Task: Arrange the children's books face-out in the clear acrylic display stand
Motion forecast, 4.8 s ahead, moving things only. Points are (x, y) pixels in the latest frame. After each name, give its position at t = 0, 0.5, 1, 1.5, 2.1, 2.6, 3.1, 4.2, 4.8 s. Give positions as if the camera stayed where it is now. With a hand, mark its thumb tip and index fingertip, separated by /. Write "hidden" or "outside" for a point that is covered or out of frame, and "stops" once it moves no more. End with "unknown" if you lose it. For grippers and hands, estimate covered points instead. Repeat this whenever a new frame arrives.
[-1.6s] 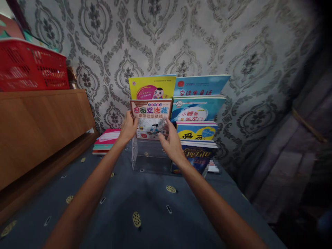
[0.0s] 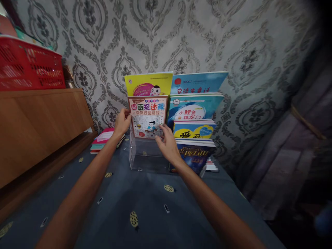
pink picture puzzle book: (105, 136) (105, 136) (105, 136) (105, 136) (109, 139) (109, 142) (108, 143) (116, 226) (142, 243)
left hand: (130, 115)/(130, 113) (130, 122)/(130, 116) (125, 129)/(125, 123) (114, 141)/(109, 135) (119, 144)/(112, 141) (111, 152)/(111, 143) (106, 151)/(110, 149) (133, 217)/(133, 210) (123, 195)/(120, 191)
right hand: (155, 136)/(156, 124) (156, 138)/(156, 127) (153, 144)/(152, 132) (149, 195)/(142, 185) (148, 196)/(143, 190) (149, 196)/(143, 190) (149, 196)/(143, 190) (149, 197)/(142, 191) (158, 196)/(151, 191)

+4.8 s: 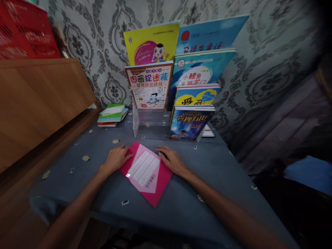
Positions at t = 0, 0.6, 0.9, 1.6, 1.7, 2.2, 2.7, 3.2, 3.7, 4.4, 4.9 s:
pink picture puzzle book: (146, 171) (155, 177) (154, 181) (152, 189) (151, 189) (152, 179) (151, 174) (155, 175) (155, 176) (157, 177) (154, 189)
left hand: (131, 154)/(128, 152) (135, 150)/(143, 146) (133, 153)/(141, 148) (117, 179)/(124, 173) (118, 179)/(125, 173) (118, 177)/(125, 172) (120, 174)/(125, 173) (138, 181)/(142, 170) (143, 193)/(146, 175) (171, 226)/(177, 202) (146, 217)/(160, 202)
right hand: (159, 153)/(154, 151) (162, 164)/(158, 160) (156, 169)/(152, 162) (154, 169)/(150, 166) (144, 171)/(140, 168) (131, 163)/(131, 154) (139, 158)/(137, 149) (156, 160)/(153, 152) (172, 167)/(167, 160) (172, 170)/(165, 162) (172, 207)/(167, 187)

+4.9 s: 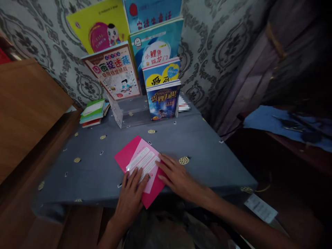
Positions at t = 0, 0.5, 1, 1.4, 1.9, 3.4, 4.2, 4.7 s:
pink picture puzzle book: (142, 166) (137, 166) (131, 144) (147, 149) stops
left hand: (140, 190)/(149, 175) (128, 190)/(131, 176) (102, 126)/(102, 125) (126, 138)/(129, 134) (131, 140)/(134, 135) (131, 139)/(135, 135) (155, 141)/(159, 137) (157, 151)/(164, 147)
right hand: (159, 175)/(154, 162) (157, 173)/(149, 162) (146, 152)/(144, 153) (154, 150)/(158, 152) (156, 141)/(157, 141) (156, 132)/(149, 128) (158, 128)/(151, 125) (158, 131)/(152, 126)

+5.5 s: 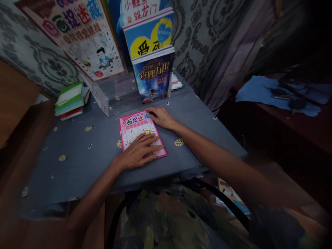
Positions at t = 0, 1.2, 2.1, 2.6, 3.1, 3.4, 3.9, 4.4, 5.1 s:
pink picture puzzle book: (142, 135) (142, 135) (142, 135) (142, 135) (141, 136) (141, 137) (131, 131) (124, 133) (126, 130)
left hand: (154, 155)/(162, 147) (118, 128)/(125, 124) (119, 129)/(125, 124) (119, 129)/(124, 124) (117, 125)/(115, 119) (122, 124)/(122, 124) (109, 120)/(112, 122) (103, 121)/(111, 122) (103, 120)/(116, 119)
right hand: (149, 115)/(142, 112) (124, 161)/(117, 155) (135, 151)/(131, 140) (144, 129)/(143, 119) (144, 129)/(142, 119) (144, 129)/(143, 117) (137, 116)/(137, 120) (129, 116)/(130, 120) (133, 112)/(132, 117)

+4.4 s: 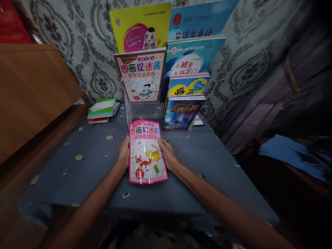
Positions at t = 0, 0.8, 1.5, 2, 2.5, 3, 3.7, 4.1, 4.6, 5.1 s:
pink picture puzzle book: (146, 151) (148, 150) (147, 148) (147, 149) (147, 148) (149, 141) (148, 132) (147, 132) (146, 134) (141, 124)
right hand: (157, 138)/(153, 142) (161, 136)/(156, 139) (161, 137)/(156, 140) (158, 142)/(154, 142) (159, 146)/(154, 141) (161, 141)/(157, 135) (162, 135)/(161, 137) (162, 137)/(160, 138) (163, 137)/(158, 127) (155, 130)/(155, 115)

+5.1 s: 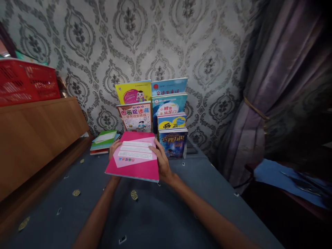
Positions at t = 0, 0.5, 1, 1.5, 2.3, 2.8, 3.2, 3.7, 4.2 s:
pink picture puzzle book: (136, 154) (136, 134) (134, 119) (134, 114) (134, 109) (139, 114) (137, 118) stops
left hand: (124, 150)/(122, 144) (124, 133)/(121, 127) (121, 122)/(122, 125) (121, 116)/(122, 119) (121, 113)/(122, 117) (125, 116)/(126, 119) (125, 121)/(124, 119) (124, 119)/(125, 120) (124, 117)/(125, 119)
right hand: (148, 159)/(148, 146) (149, 136)/(149, 124) (151, 124)/(155, 112) (149, 126)/(152, 113) (150, 127)/(145, 122) stops

